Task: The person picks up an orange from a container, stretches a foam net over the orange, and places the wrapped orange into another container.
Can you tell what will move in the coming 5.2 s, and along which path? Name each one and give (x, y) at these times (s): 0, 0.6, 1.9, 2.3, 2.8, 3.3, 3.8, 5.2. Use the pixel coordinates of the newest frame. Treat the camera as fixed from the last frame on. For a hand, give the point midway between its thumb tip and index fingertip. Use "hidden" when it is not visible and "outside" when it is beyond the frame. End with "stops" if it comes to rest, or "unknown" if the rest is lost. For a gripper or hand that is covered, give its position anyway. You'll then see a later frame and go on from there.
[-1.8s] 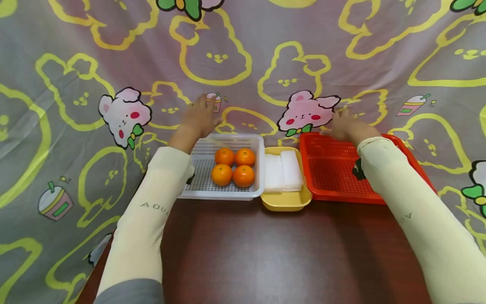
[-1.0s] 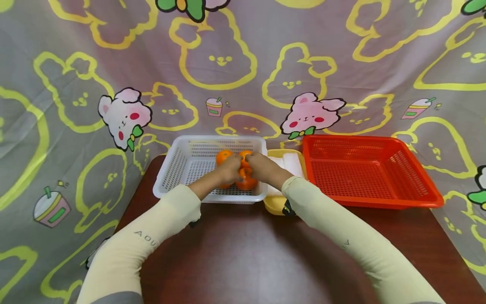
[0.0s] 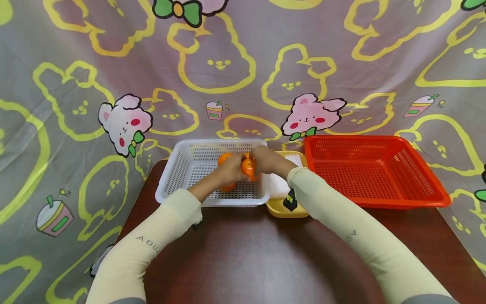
orange: (248, 168) (264, 167) (298, 229) (297, 246) stops
left hand: (249, 170) (263, 168) (297, 229) (297, 246) stops
right hand: (253, 169) (268, 167) (305, 230) (304, 246) (305, 248) (305, 248) (306, 246) (283, 171)

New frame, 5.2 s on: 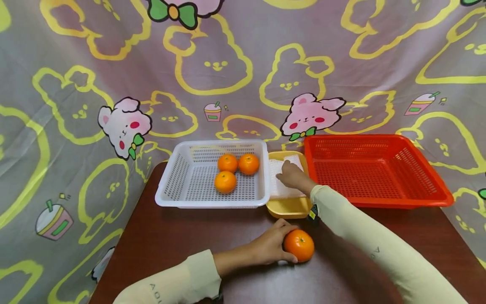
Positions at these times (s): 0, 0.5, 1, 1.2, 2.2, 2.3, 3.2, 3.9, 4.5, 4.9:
white foam net: (277, 177) (278, 177) (281, 166) (283, 164) (305, 195) (307, 199) (302, 216) (303, 221) (300, 213) (296, 213)
left hand: (299, 245) (300, 245) (300, 245) (300, 244) (300, 237) (300, 231) (295, 212) (303, 214) (291, 207) (297, 215)
right hand: (282, 171) (278, 174) (286, 164) (289, 161) (308, 193) (310, 197) (306, 212) (303, 219) (301, 208) (300, 207)

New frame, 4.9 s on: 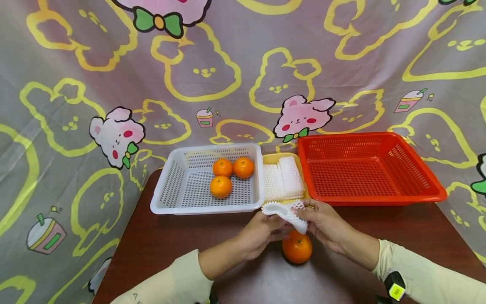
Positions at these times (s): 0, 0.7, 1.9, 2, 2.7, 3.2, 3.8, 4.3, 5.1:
orange: (297, 247) (297, 247) (297, 247) (297, 247) (297, 244) (295, 235) (294, 233) (293, 227) (292, 214)
white foam net: (288, 215) (291, 216) (298, 240) (299, 243) (296, 247) (294, 238) (294, 237) (294, 232) (291, 220)
left hand: (290, 217) (286, 212) (278, 229) (278, 232) (280, 233) (278, 225) (281, 225) (283, 218) (282, 210)
right hand: (293, 208) (298, 209) (309, 226) (310, 229) (308, 232) (308, 221) (306, 219) (301, 214) (296, 213)

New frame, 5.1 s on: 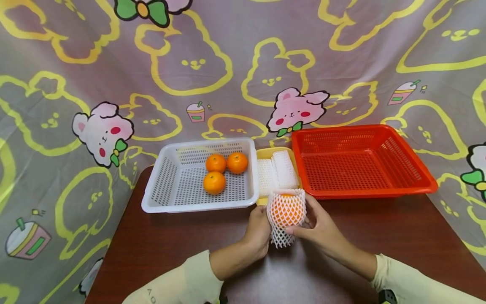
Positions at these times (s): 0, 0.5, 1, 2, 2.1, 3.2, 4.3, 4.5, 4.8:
orange: (287, 210) (294, 196) (295, 197) (302, 187) (306, 180) (311, 149) (311, 153) stops
white foam net: (286, 216) (293, 202) (294, 201) (301, 189) (306, 181) (309, 150) (311, 155) stops
left hand: (277, 207) (278, 191) (288, 195) (290, 192) (290, 191) (319, 193) (319, 192) (309, 187) (248, 173)
right hand: (291, 210) (299, 197) (299, 199) (306, 188) (308, 182) (313, 149) (311, 151) (309, 142) (291, 144)

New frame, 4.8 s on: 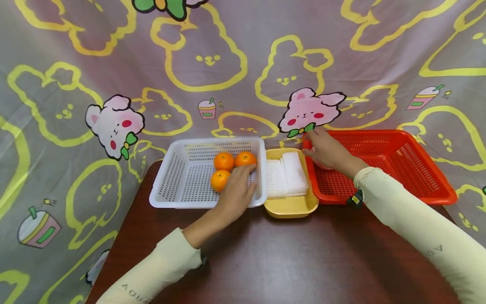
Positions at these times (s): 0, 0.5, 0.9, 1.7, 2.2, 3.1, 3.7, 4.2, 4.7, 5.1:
orange: (220, 181) (220, 181) (220, 179) (234, 168) (271, 186) (294, 236) (294, 246) (291, 243) stops
left hand: (258, 173) (210, 175) (220, 180) (234, 168) (268, 185) (292, 235) (295, 245) (290, 240) stops
right hand: (303, 146) (229, 168) (218, 179) (237, 167) (275, 187) (301, 236) (299, 245) (295, 239) (278, 183) (275, 176)

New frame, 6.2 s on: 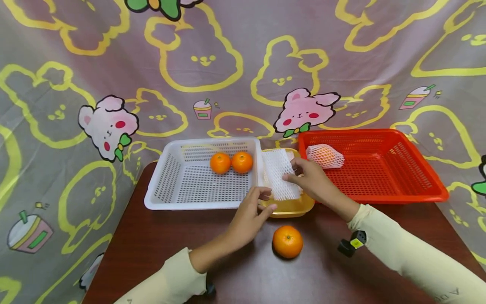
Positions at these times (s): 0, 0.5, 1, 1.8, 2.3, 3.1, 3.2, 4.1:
white foam net: (280, 175) (286, 203) (281, 209) (282, 219) (283, 221) (284, 224) (283, 225) (289, 214)
left hand: (276, 200) (279, 199) (281, 199) (286, 208) (287, 210) (290, 211) (289, 212) (285, 204)
right hand: (286, 175) (291, 205) (288, 203) (288, 211) (290, 215) (296, 210) (297, 209) (290, 211)

